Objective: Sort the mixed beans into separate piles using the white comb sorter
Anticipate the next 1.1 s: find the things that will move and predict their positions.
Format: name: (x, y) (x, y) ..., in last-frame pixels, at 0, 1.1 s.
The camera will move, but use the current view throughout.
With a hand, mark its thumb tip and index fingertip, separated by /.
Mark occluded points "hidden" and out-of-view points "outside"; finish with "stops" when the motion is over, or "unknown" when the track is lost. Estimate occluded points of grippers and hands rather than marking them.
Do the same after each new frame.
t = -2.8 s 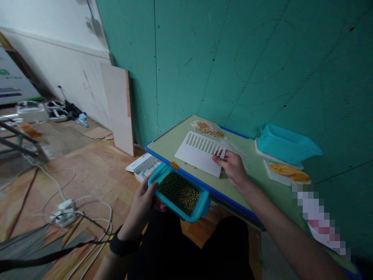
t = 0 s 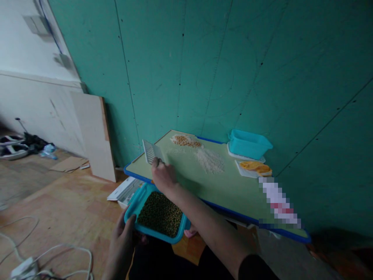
white slotted comb sorter: (153, 153) (198, 148)
right hand: (157, 166)/(155, 160) (204, 160)/(200, 161)

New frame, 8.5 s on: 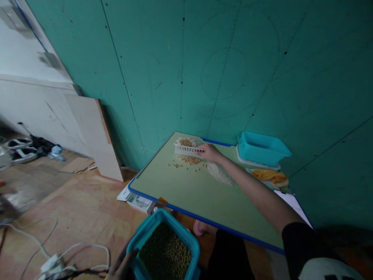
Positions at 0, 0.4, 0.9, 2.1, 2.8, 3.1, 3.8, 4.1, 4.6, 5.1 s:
white slotted comb sorter: (189, 151) (183, 158) (176, 157) (172, 183) (186, 180) (190, 172) (173, 218) (200, 171) (211, 172) (213, 170)
teal tub of green and yellow beans: (164, 251) (162, 250) (156, 242) (160, 223) (169, 230) (173, 232) (174, 231) (177, 230) (181, 233) (181, 234)
batch of yellow soybeans: (189, 161) (186, 166) stops
left hand: (137, 245)/(138, 236) (137, 243)/(136, 235) (131, 236)/(128, 226) (134, 218)/(136, 207) (144, 225)/(143, 212) (148, 231)/(146, 215) (151, 227)/(147, 212) (153, 229)/(149, 214) (159, 231)/(153, 214) (157, 231)/(153, 215)
right hand: (196, 153)/(193, 152) (190, 160)/(187, 158) (184, 158)/(181, 156) (182, 184)/(175, 182) (196, 186)/(193, 184) (197, 175)/(198, 174) (192, 222)/(187, 222) (208, 176)/(209, 174) (220, 173)/(219, 171) (221, 171)/(221, 169)

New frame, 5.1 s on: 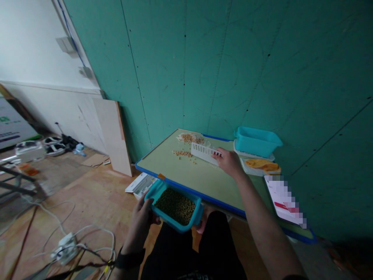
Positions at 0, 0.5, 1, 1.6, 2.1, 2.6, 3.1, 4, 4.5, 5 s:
white slotted comb sorter: (206, 154) (205, 155) (205, 158) (177, 182) (182, 148) (181, 150) (178, 154) (186, 169) (176, 179) (170, 165)
teal tub of green and yellow beans: (175, 205) (174, 205) (173, 204) (171, 199) (170, 201) (169, 202) (161, 199) (166, 200) (171, 201) (159, 197)
left hand: (155, 197)/(153, 189) (154, 197)/(152, 189) (152, 196)/(150, 188) (152, 190)/(153, 183) (150, 192)/(148, 185) (149, 194)/(149, 187) (142, 191)/(143, 185) (145, 192)/(147, 185) (150, 193)/(151, 186) (139, 192)/(139, 184)
right hand: (213, 155)/(213, 154) (212, 155)/(213, 156) (212, 157)/(213, 157) (192, 185)/(188, 188) (187, 148)/(190, 150) (186, 150)/(188, 152) (185, 154)/(185, 155) (196, 171)/(195, 173) (191, 180)/(188, 182) (180, 167)/(180, 169)

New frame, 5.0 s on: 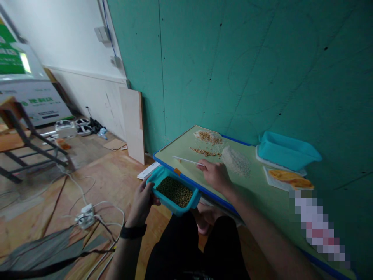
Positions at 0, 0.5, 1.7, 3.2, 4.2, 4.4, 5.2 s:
white slotted comb sorter: (189, 162) (198, 150) (207, 151) (219, 171) (215, 162) (217, 167) (210, 159)
teal tub of green and yellow beans: (174, 191) (176, 195) (184, 202) (191, 205) (188, 202) (187, 201) (182, 198)
left hand: (156, 182)/(156, 175) (157, 186)/(158, 181) (166, 190)/(165, 184) (173, 191)/(172, 183) (170, 189)/(169, 181) (170, 189)/(169, 181) (164, 186)/(164, 179)
right hand: (199, 165)/(198, 167) (206, 155)/(207, 155) (213, 151)/(215, 152) (231, 176)/(230, 178) (227, 166)/(226, 168) (229, 171)/(227, 173) (219, 163)/(218, 164)

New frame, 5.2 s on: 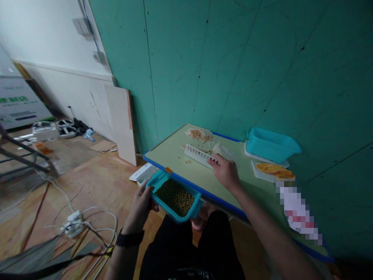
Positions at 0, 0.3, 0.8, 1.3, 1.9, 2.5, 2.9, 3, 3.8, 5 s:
white slotted comb sorter: (200, 156) (189, 161) (189, 152) (188, 141) (187, 143) (185, 146) (184, 147) (184, 148) (182, 152) (179, 152)
batch of yellow soybeans: (197, 150) (197, 150) (193, 149) (189, 149) (187, 152) (184, 156) (182, 158) (182, 159) (182, 163) (181, 165)
left hand: (155, 185)/(155, 178) (151, 183)/(153, 178) (151, 186)/(151, 179) (153, 191)/(153, 184) (153, 191)/(154, 185) (153, 190)/(153, 183) (153, 191)/(153, 183) (152, 191)/(153, 183) (151, 190)/(151, 182) (148, 189)/(149, 181)
right hand: (209, 160)/(209, 161) (198, 164)/(198, 167) (196, 154)/(196, 155) (194, 142)/(195, 143) (192, 143)/(194, 145) (191, 145)/(193, 147) (190, 146)/(193, 148) (189, 147)/(193, 148) (188, 150)/(193, 152) (186, 151)/(188, 151)

